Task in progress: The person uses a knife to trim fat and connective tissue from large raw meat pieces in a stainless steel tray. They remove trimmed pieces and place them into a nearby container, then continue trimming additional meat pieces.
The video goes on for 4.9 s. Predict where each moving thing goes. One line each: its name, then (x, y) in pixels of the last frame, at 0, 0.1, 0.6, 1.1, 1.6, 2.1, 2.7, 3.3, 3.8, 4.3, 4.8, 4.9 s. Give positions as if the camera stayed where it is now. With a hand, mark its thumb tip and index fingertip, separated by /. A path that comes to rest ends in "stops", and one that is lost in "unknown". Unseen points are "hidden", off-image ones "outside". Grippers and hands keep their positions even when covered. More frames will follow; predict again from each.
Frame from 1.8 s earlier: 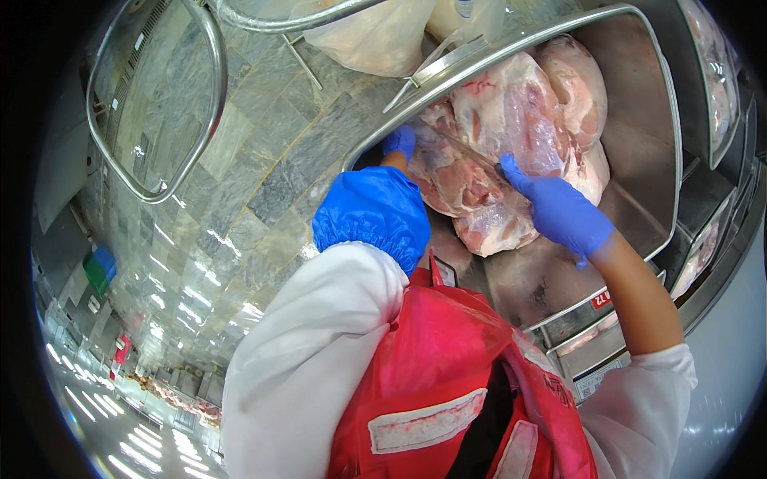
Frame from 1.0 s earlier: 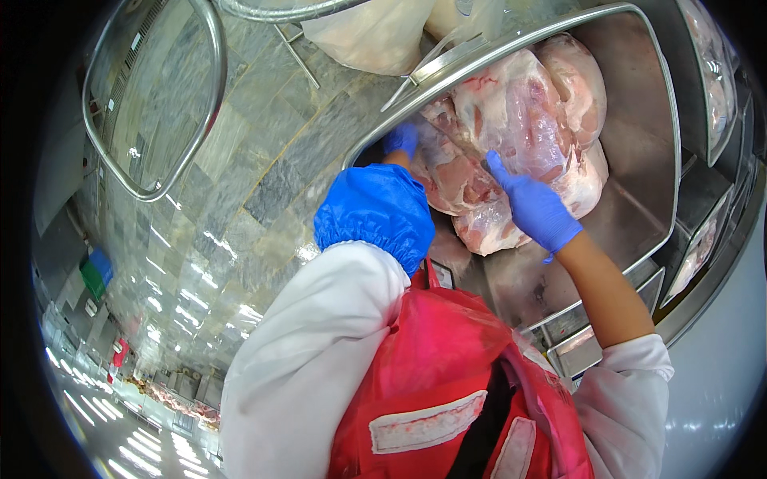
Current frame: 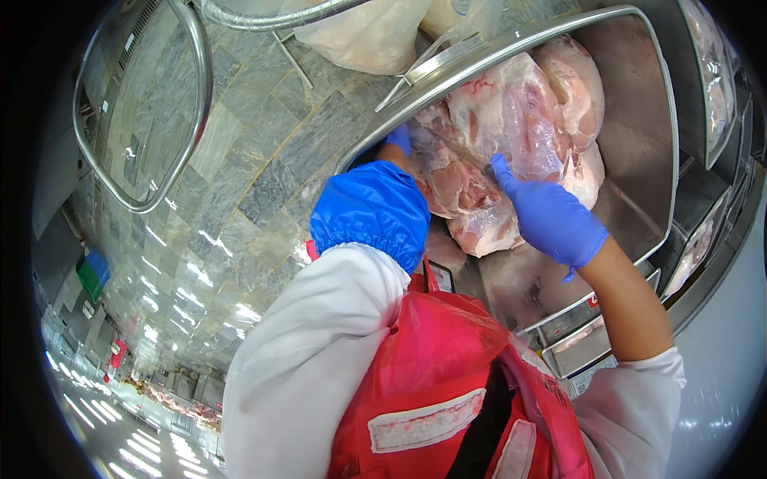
long knife with black handle: (475, 160) (474, 159) (471, 158) (476, 160) (465, 162) (467, 160) (467, 164) (463, 149) (461, 142) (477, 144) (472, 158) (471, 167)
left hand: (405, 124)/(395, 114) (405, 125)/(395, 115) (403, 131)/(392, 118) (403, 132)/(392, 118) (411, 134)/(400, 119) (405, 124)/(395, 116) (396, 116)/(402, 116) (403, 118)/(405, 118) (396, 120)/(398, 118) (403, 123)/(401, 124) (417, 113)/(412, 111) (401, 114)/(394, 108)
right hand: (536, 210)/(501, 157) (535, 205)/(498, 152) (536, 209)/(500, 157) (536, 212)/(505, 159) (512, 206)/(488, 158) (517, 199)/(489, 159) (497, 205)/(483, 159) (500, 175)/(476, 138) (524, 174)/(478, 129) (544, 173)/(491, 135) (514, 191)/(490, 151) (515, 202)/(489, 163)

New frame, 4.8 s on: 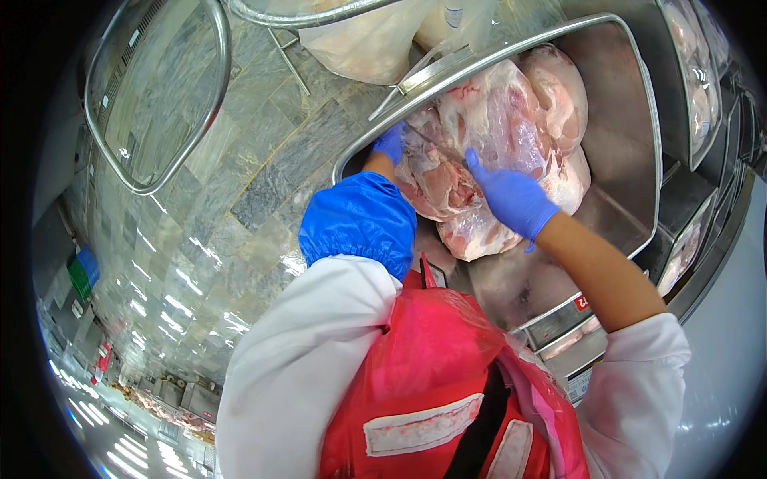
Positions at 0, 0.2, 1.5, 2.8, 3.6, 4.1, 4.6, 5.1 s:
long knife with black handle: (455, 158) (455, 167) (456, 153) (440, 137) (448, 139) (444, 151) (438, 162) (472, 188)
large raw pork leg: (475, 137) (466, 135) (463, 141) (458, 141) (456, 141) (467, 143) (466, 137) (472, 136)
left hand: (404, 120)/(398, 118) (389, 121)/(382, 115) (402, 149)/(398, 143) (416, 159)/(398, 148) (415, 181)/(408, 176) (416, 180)/(410, 174) (393, 148)/(391, 147) (399, 126)/(393, 118)
right hand: (496, 188)/(472, 150) (498, 199)/(471, 163) (509, 189)/(476, 148) (485, 172)/(475, 160) (507, 164)/(470, 130) (486, 182)/(457, 144) (490, 198)/(463, 160) (508, 234)/(495, 191)

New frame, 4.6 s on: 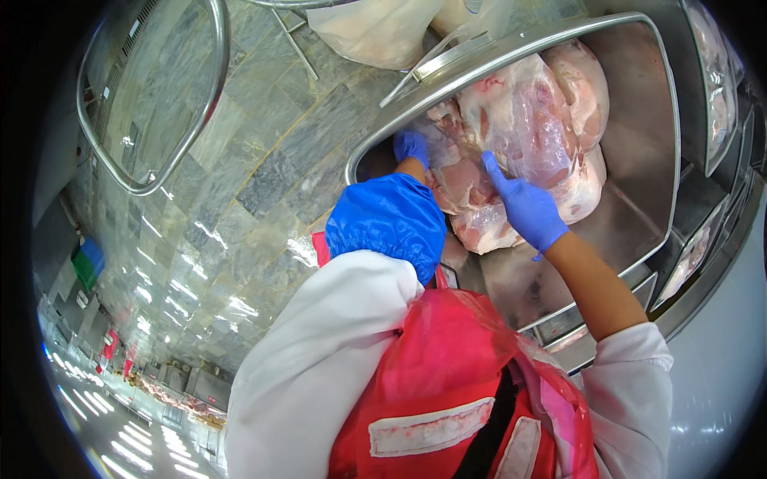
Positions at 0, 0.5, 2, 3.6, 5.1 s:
long knife with black handle: (472, 156) (503, 187) (498, 190) (495, 211) (619, 148)
large raw pork leg: (496, 132) (505, 133) (502, 133) (506, 143) (492, 149)
left hand: (421, 134)/(418, 133) (430, 113)/(424, 104) (416, 113)/(413, 111) outside (397, 158)/(402, 159)
right hand: (519, 200)/(498, 158) (533, 238)/(526, 194) (519, 256)/(528, 213) (496, 269)/(519, 235) (580, 175)/(583, 174)

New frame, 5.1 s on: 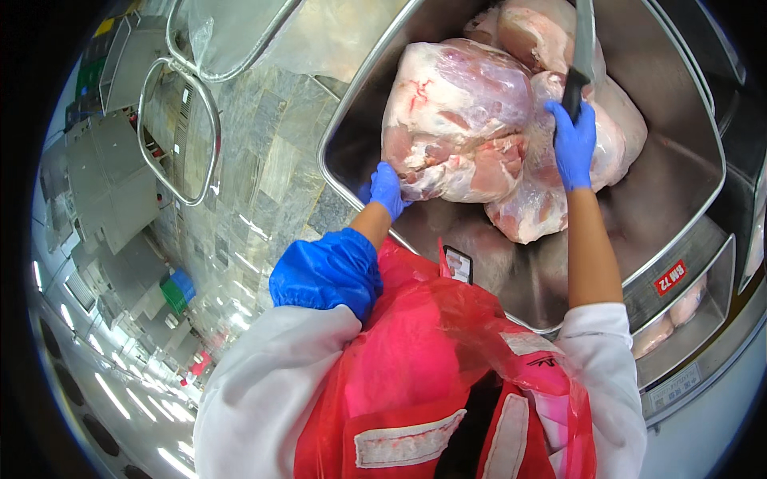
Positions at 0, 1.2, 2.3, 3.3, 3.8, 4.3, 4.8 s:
long knife with black handle: (582, 54) (573, 151) (549, 43) (576, 189) (580, 184) (587, 177) (561, 119)
left hand: (389, 161)/(402, 161) (445, 193)/(449, 201) (403, 140)/(396, 152) (435, 92)/(437, 63) (459, 156)/(436, 133) (449, 148)/(429, 128) (451, 146)/(434, 126)
right hand: (553, 104)/(563, 105) (509, 191)/(515, 181) (531, 103)/(531, 109) (610, 267)/(612, 228) (616, 252)/(610, 213) (622, 233)/(613, 200) (613, 166)/(598, 139)

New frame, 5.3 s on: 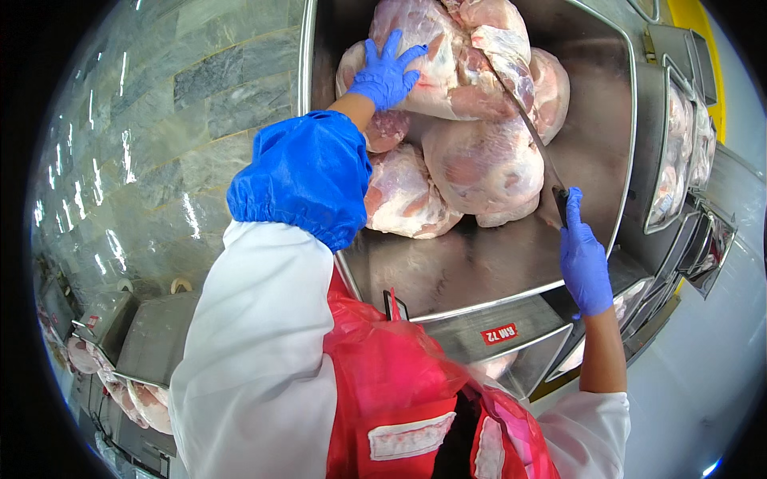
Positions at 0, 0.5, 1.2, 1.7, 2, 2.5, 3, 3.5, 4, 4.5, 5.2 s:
long knife with black handle: (539, 146) (522, 144) (526, 143) (543, 150) (531, 141) (514, 142) (528, 129) (518, 134) (531, 136) (520, 128) (499, 103)
right hand: (573, 234)/(576, 191) (525, 227)/(545, 194) (538, 227)/(551, 186) (570, 233)/(577, 185) (557, 240)/(565, 182) (525, 224)/(538, 176) (562, 219)/(563, 163) (537, 194)/(537, 154) (564, 221)/(563, 168) (548, 202)/(546, 159) (528, 172)/(526, 129)

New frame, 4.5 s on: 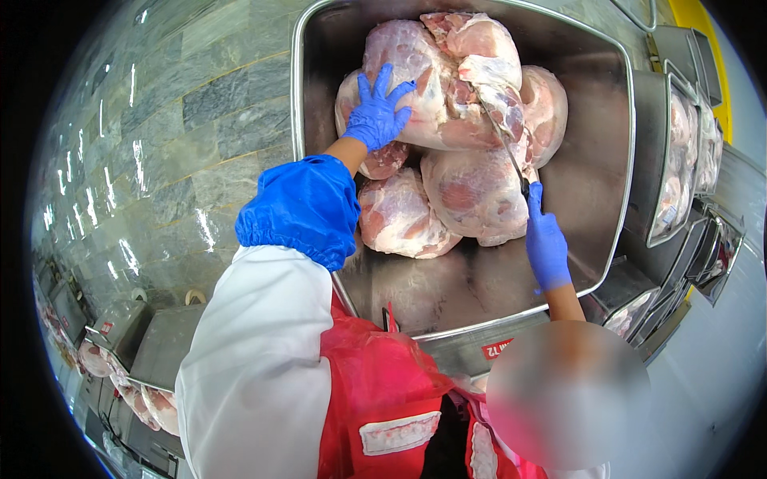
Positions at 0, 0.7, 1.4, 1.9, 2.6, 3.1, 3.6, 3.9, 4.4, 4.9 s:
long knife with black handle: (512, 156) (490, 131) (508, 171) (504, 169) (524, 156) (532, 151) (518, 190) (505, 160) (490, 249) (452, 276)
left hand: (406, 112)/(410, 85) (406, 113)/(409, 88) (454, 84)/(453, 76) (393, 97)/(394, 92) (395, 99)/(397, 96) (400, 97)/(400, 94) (398, 100)/(399, 97) (400, 92)/(400, 89) outside unknown
right hand: (540, 228)/(537, 187) (520, 199)/(517, 157) (527, 239)/(532, 197) (517, 230)/(521, 187) (558, 223)/(549, 173) (557, 198)/(551, 163) (539, 278)/(543, 225) (525, 237)/(525, 194) (477, 293)/(504, 264) (432, 327)/(464, 306)

